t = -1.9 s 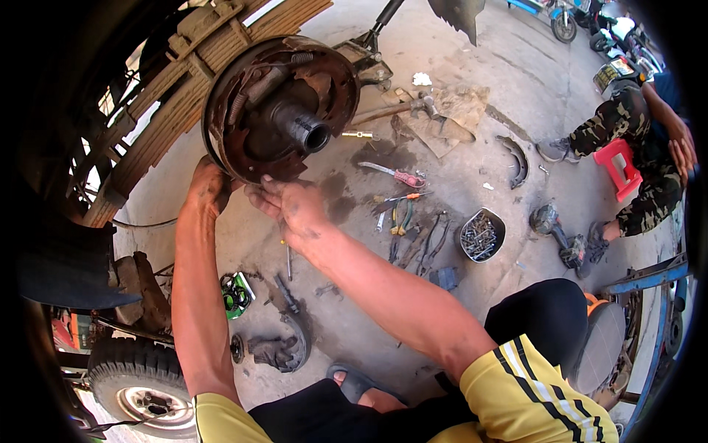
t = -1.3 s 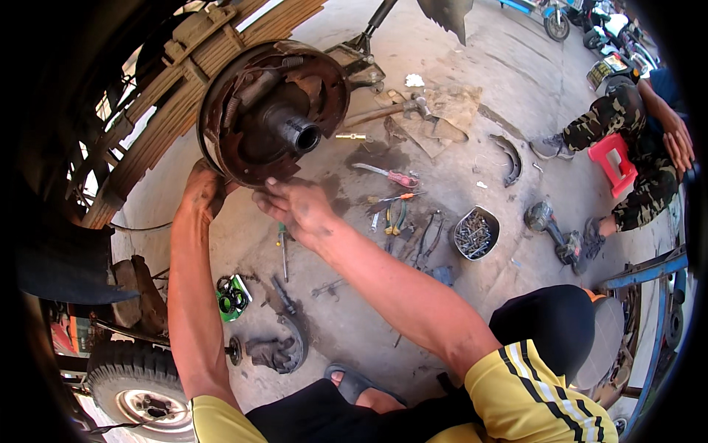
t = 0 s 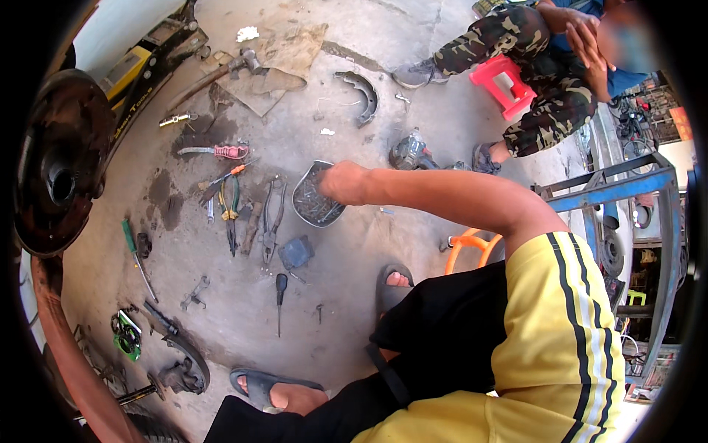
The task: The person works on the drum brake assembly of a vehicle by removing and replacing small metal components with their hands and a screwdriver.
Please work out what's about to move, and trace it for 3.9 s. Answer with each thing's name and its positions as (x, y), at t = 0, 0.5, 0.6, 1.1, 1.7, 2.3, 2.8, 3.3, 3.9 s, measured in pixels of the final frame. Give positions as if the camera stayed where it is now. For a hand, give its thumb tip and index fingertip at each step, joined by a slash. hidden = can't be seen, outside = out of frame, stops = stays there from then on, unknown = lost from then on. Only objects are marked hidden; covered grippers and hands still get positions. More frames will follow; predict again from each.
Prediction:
small steel bolt: hidden hidden hidden hidden hidden hidden (229, 170) (168, 152) hidden
left hand: (44, 236)/(48, 224) (42, 276)/(45, 264) (43, 285)/(45, 273) (47, 302)/(49, 290) (48, 304)/(50, 292) (46, 299)/(50, 289) (55, 280)/(58, 276) (78, 277)/(83, 275) (40, 256)/(45, 244)
right hand: (337, 192)/(335, 191) (326, 192)/(317, 185) (326, 192)/(314, 183) (327, 188)/(315, 182) (325, 190)/(316, 187) (322, 195)/(316, 187) (245, 172)/(239, 164) (189, 160)/(187, 159) (344, 183)/(340, 178)

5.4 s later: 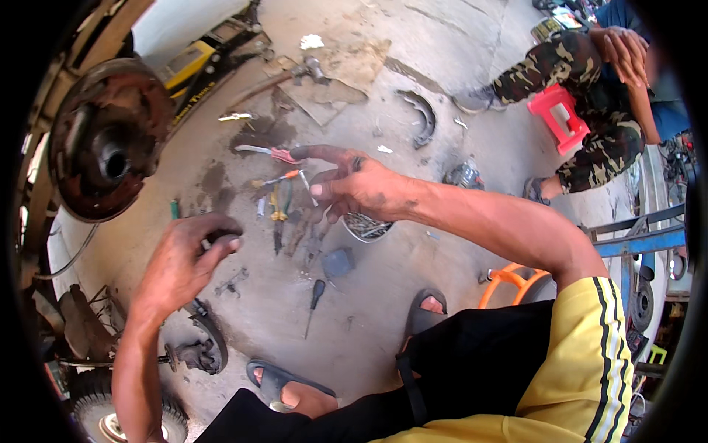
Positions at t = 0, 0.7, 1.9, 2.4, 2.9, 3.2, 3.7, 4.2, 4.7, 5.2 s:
thin silver bolt: (306, 185) (173, 164) (160, 97) (154, 92) stops
left hand: (236, 243)/(233, 233) (164, 201)/(159, 189) (151, 221)/(137, 203) (182, 161)/(165, 134) (173, 132)/(185, 122) (158, 132)/(169, 119) (163, 137)/(162, 125) (159, 139)/(161, 128) (157, 141)/(157, 129) (159, 141)/(164, 127)
right hand: (312, 187)/(297, 171) (188, 159)/(186, 158) (175, 107)/(173, 102) (171, 98)/(167, 97) (165, 89)/(166, 90) (165, 89)/(168, 88) (163, 90)/(171, 92) (157, 95)/(167, 82) (156, 97)/(164, 82) (166, 99)/(159, 87)

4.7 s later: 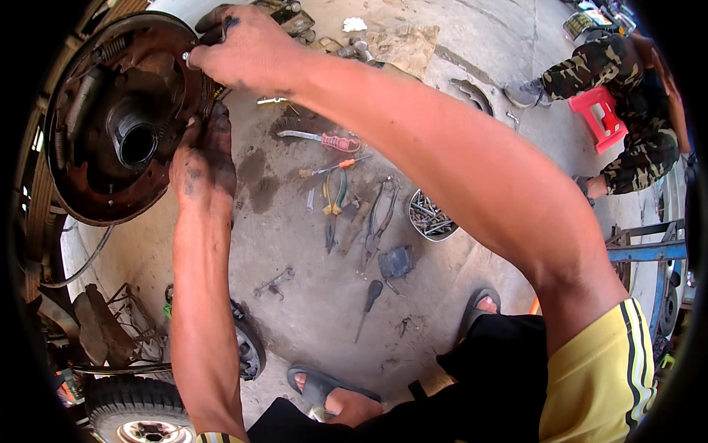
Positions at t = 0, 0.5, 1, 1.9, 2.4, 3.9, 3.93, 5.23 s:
left hand: (194, 120)/(193, 108) (197, 120)/(203, 104) (209, 133)/(210, 130) (211, 95)/(223, 82) (204, 106)/(209, 93) (201, 109)/(209, 95) (196, 113)/(204, 98) (205, 104)/(208, 92)
right hand: (197, 64)/(205, 49) (209, 67)/(198, 55) (194, 56)/(211, 43) (205, 55)/(220, 40) (197, 59)/(201, 47) (205, 39)/(210, 41) (199, 47)/(202, 49) (204, 56)/(213, 39)

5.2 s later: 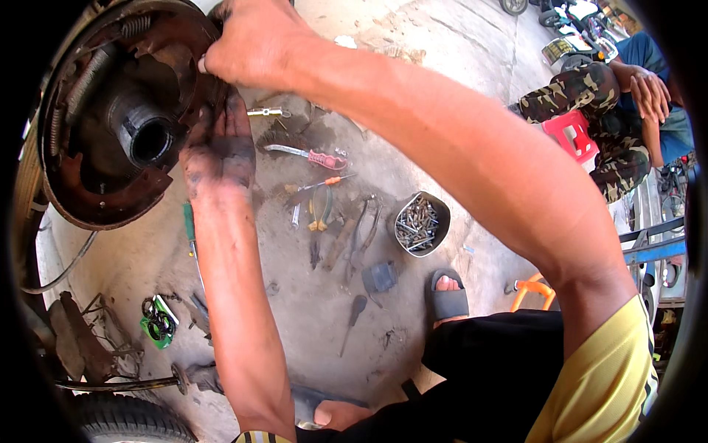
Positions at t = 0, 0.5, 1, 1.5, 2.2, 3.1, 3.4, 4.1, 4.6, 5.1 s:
left hand: (203, 108)/(206, 96) (197, 114)/(195, 104) (200, 141)/(204, 147) (190, 96)/(170, 89) (189, 99)/(165, 100) (216, 110)/(172, 103) (224, 103)/(182, 99) (220, 85)/(212, 79) (200, 83)/(199, 84) (182, 90)/(200, 82)
right hand: (216, 57)/(225, 40) (198, 68)/(220, 35) (186, 80)/(207, 36) (183, 94)/(197, 41) (202, 88)/(196, 46) (220, 79)/(222, 50) (218, 70)/(225, 53) (222, 64)/(217, 57) (222, 72)/(214, 54) (218, 69)/(216, 57)

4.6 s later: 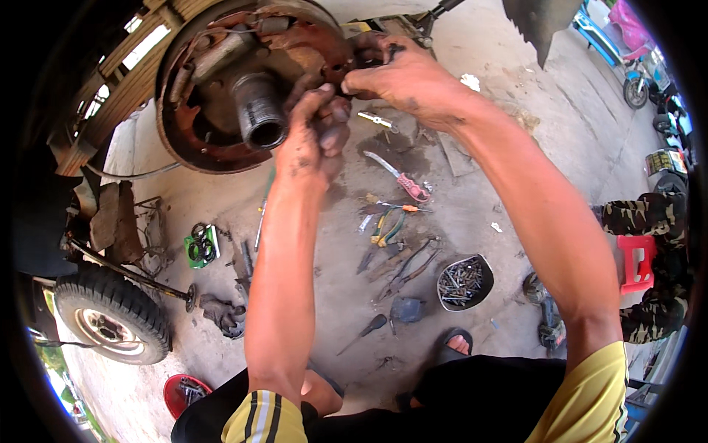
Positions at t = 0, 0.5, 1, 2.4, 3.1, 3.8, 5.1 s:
left hand: (326, 87)/(324, 86) (308, 85)/(326, 84) (309, 87)/(317, 84) (313, 93)/(314, 95) (320, 93)/(317, 85) (315, 83)/(305, 80) (326, 74)/(324, 84)
right hand: (347, 88)/(345, 63) (344, 84)/(346, 67) (359, 59)/(346, 62) (299, 38)/(287, 44) (318, 38)/(299, 46) (322, 48)/(312, 57) (339, 46)/(314, 56)

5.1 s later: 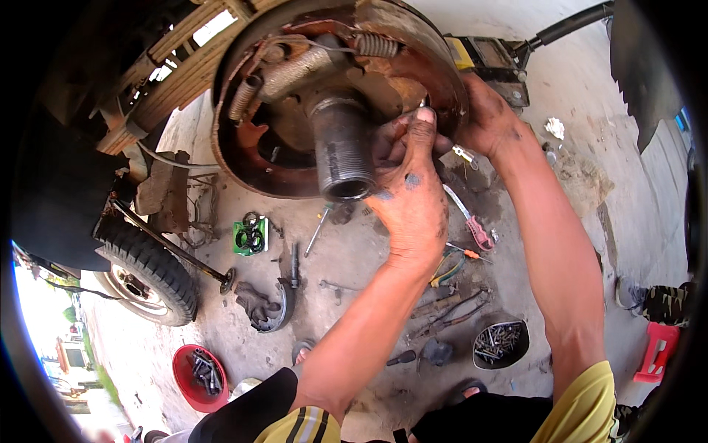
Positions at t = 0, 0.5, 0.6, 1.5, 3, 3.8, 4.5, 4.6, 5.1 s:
metal tin of bolts: (500, 344) (500, 344) (500, 344) (500, 344) (504, 344) (505, 345) (498, 344) (494, 369) (490, 341)
thin silver bolt: (423, 103) (424, 110) (424, 111) (500, 181) (517, 346) (519, 345) (520, 361) (520, 363) (516, 344)
left hand: (425, 110)/(419, 120) (433, 123)/(422, 127) (429, 130)/(416, 129) (473, 268)/(473, 263) (475, 331)/(485, 326) (483, 338)/(509, 320) (478, 334)/(481, 325) (477, 344)/(481, 339) (474, 323)/(480, 313)
right hand: (438, 72)/(409, 77) (455, 92)/(433, 95) (462, 111)/(445, 114) (490, 215)/(490, 212) (518, 356)/(516, 351) (518, 355)/(517, 348) (505, 356)/(513, 347) (501, 367)/(509, 358) (496, 353)/(503, 345)

